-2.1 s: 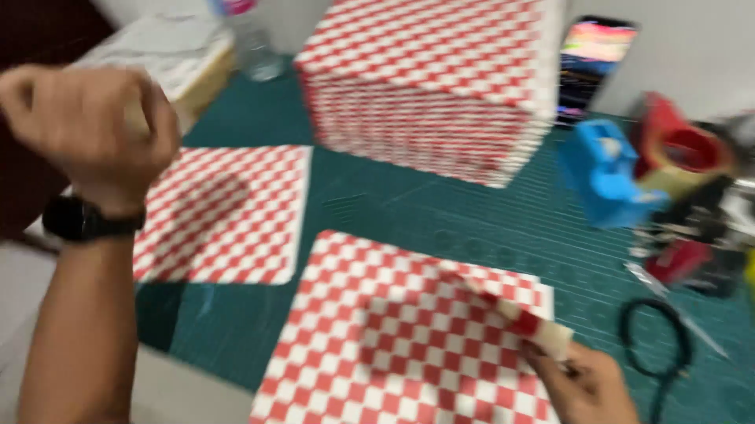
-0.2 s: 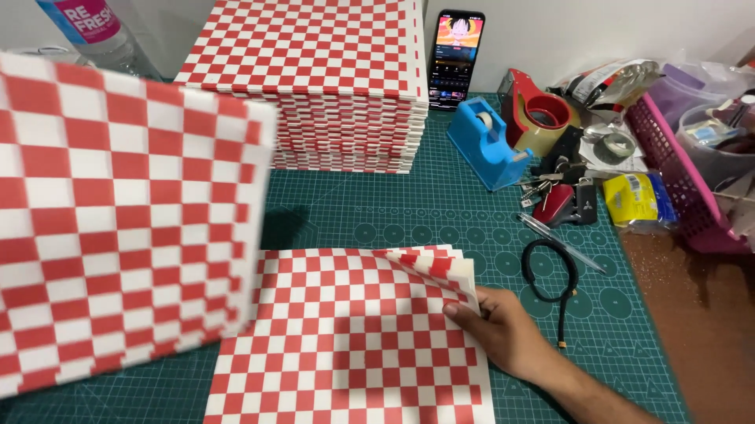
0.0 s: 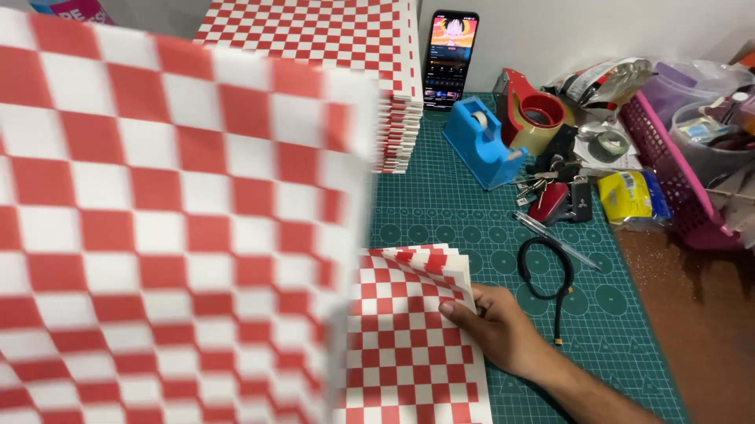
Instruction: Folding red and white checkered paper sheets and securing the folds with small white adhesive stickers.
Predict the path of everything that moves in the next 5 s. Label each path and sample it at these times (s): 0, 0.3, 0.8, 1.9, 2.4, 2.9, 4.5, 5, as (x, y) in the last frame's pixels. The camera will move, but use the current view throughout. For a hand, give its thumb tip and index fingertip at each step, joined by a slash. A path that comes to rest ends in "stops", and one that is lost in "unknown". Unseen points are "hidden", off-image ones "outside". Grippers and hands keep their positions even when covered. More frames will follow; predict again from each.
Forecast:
bundle of red and white checkered sheets: hidden (308, 311) (333, 338) (339, 333) (345, 329) (332, 330) (416, 262) (406, 284)
thin pile of red and white checkered sheets: (407, 347) hidden hidden hidden hidden hidden (331, 284) (331, 284)
right hand: (445, 305)/(431, 312) (445, 318)/(431, 316) (446, 309)/(425, 292) (447, 303)/(426, 291) (456, 312)/(438, 302) (473, 316)/(455, 291) (507, 288)/(532, 230) unknown

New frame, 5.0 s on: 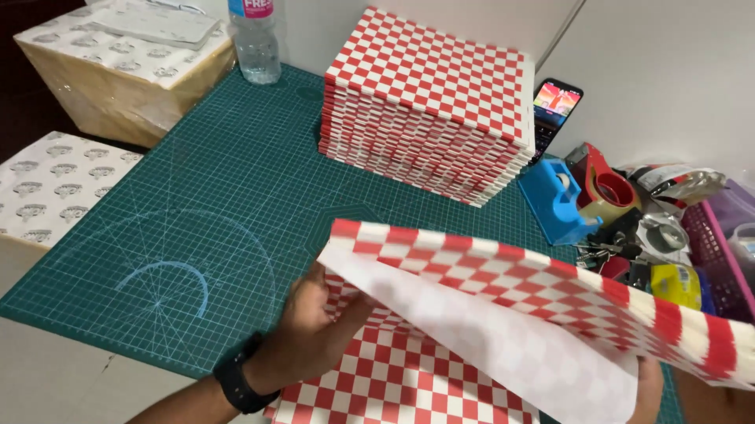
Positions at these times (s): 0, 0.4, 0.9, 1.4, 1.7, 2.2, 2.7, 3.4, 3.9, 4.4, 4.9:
bundle of red and white checkered sheets: (501, 309) (506, 302) (428, 343) (415, 333) (415, 295) (479, 70) (442, 86) (443, 94) (429, 91) (415, 95) (411, 91)
left hand: (373, 298)/(367, 280) (378, 292)/(376, 280) (368, 295)/(369, 271) (355, 301)/(353, 265) (346, 257)/(344, 219) (394, 7)/(388, 5) (385, 36)/(367, 32) (345, 98)/(340, 77) (341, 99)/(334, 87) (339, 100)/(330, 83) (335, 103)/(328, 78)

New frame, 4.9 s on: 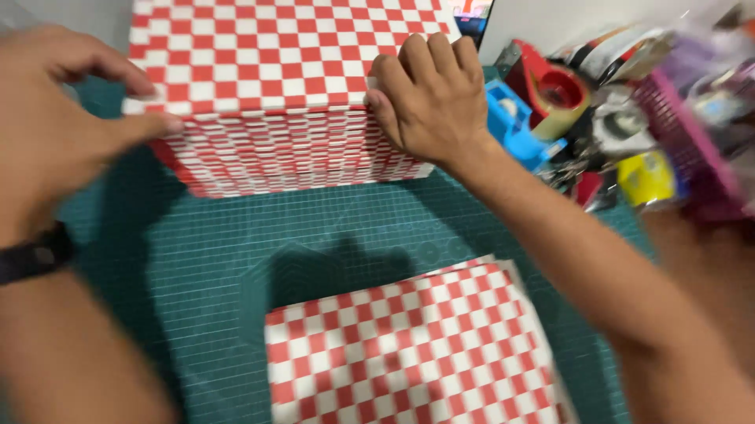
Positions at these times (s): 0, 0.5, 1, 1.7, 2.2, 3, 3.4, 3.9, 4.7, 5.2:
bundle of red and white checkered sheets: (289, 41) (297, 32) (313, 71) stops
thin pile of red and white checkered sheets: (413, 359) (413, 359) (413, 359) (457, 366) (441, 351) (453, 350) (457, 356) (459, 363) (454, 366) (460, 362)
left hand: (183, 122)/(145, 88) (170, 116)/(163, 110) (263, 118)/(233, 87) (485, 295)/(472, 278) (468, 286)/(463, 270) (472, 270)/(476, 287) (458, 263)/(468, 286) (487, 282)/(481, 281) (477, 296)/(472, 292) (452, 278)/(476, 294)
right hand: (367, 96)/(395, 71) (396, 109)/(412, 91) (522, 240)/(515, 231) (525, 301)/(530, 262) (514, 293)/(515, 258) (533, 295)/(545, 272) (533, 304)/(562, 280) (536, 300)/(563, 274) (525, 297)/(552, 275) (533, 291)/(549, 266)

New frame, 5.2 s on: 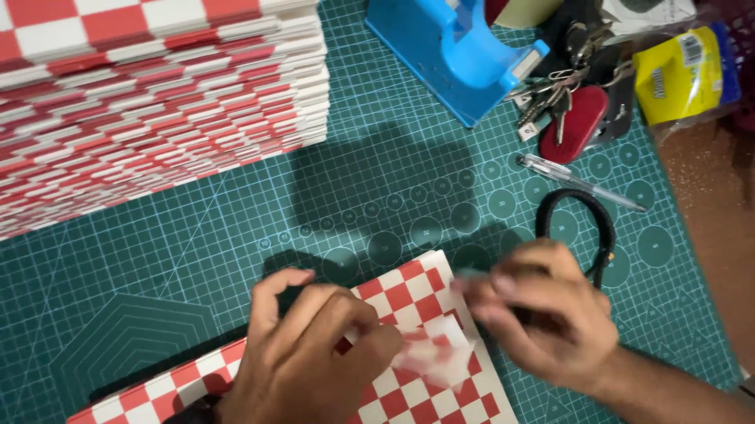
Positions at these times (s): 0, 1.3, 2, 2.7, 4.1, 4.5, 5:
thin pile of red and white checkered sheets: (383, 398) (387, 390) (392, 390) (399, 392) (382, 373) (386, 388) (384, 386)
left hand: (334, 327)/(372, 344) (385, 323)/(384, 338) (377, 327)/(380, 324) (367, 321)/(387, 332) (366, 325)/(381, 337) (354, 324)/(378, 334) (373, 323)/(377, 301)
right hand: (466, 310)/(483, 282) (452, 305)/(483, 258) (453, 317)/(480, 285) (440, 298)/(466, 268) (441, 303)/(458, 273) (443, 300)/(465, 261) (442, 300)/(463, 266)

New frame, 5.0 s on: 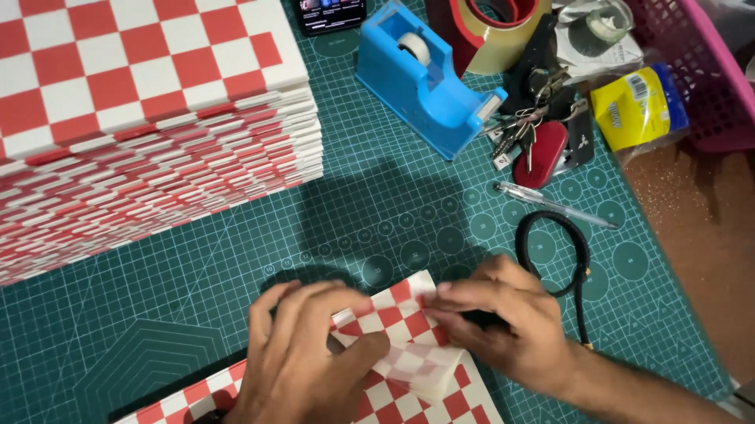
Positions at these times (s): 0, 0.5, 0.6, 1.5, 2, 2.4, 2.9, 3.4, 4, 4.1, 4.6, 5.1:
left hand: (366, 342)/(370, 322) (356, 350)/(376, 351) (351, 338)/(378, 348) (358, 332)/(364, 355) (353, 337)/(370, 350) (354, 340)/(369, 351) (362, 342)/(375, 351) (380, 350)/(375, 350) (368, 343)/(377, 351) (357, 334)/(373, 350) (344, 336)/(370, 346) (363, 335)/(369, 343)
right hand: (429, 319)/(443, 285) (433, 325)/(446, 294) (451, 325)/(462, 298) (441, 327)/(453, 301) (451, 315)/(460, 296) (435, 326)/(451, 293) (430, 326)/(445, 300) (433, 329)/(444, 296) (449, 323)/(460, 292) (440, 323)/(454, 279) (439, 318)/(446, 283) (441, 320)/(448, 290)

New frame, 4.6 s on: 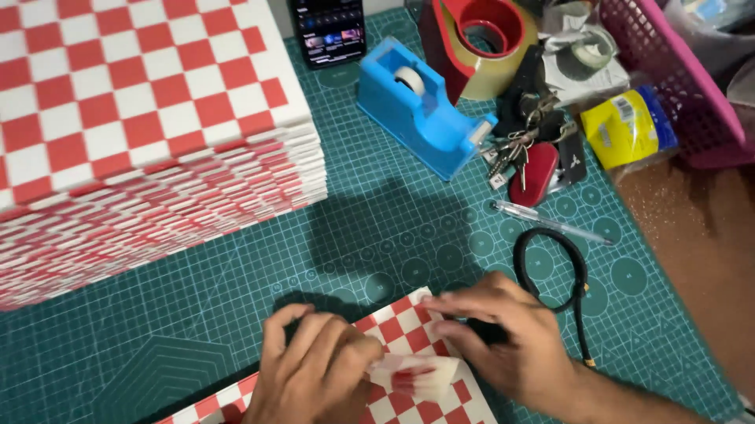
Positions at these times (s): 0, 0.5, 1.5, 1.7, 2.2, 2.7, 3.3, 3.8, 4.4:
thin pile of red and white checkered sheets: (383, 406) (385, 409) (390, 408) (392, 410) (389, 406) (412, 394) (400, 389) (387, 392) (390, 411)
left hand: (347, 351)/(372, 360) (365, 349)/(371, 357) (362, 351)/(380, 353) (362, 351)/(370, 368) (372, 355)/(381, 365) (373, 349)/(388, 360) (368, 341)/(391, 355) (367, 362)/(373, 336) (355, 349)/(364, 374)
right hand: (439, 333)/(445, 298) (441, 335)/(447, 305) (438, 331)/(442, 300) (433, 324)/(437, 307) (432, 322)/(436, 312) (431, 322)/(440, 308) (439, 316)/(441, 292) (433, 318)/(433, 296) (445, 335)/(449, 308)

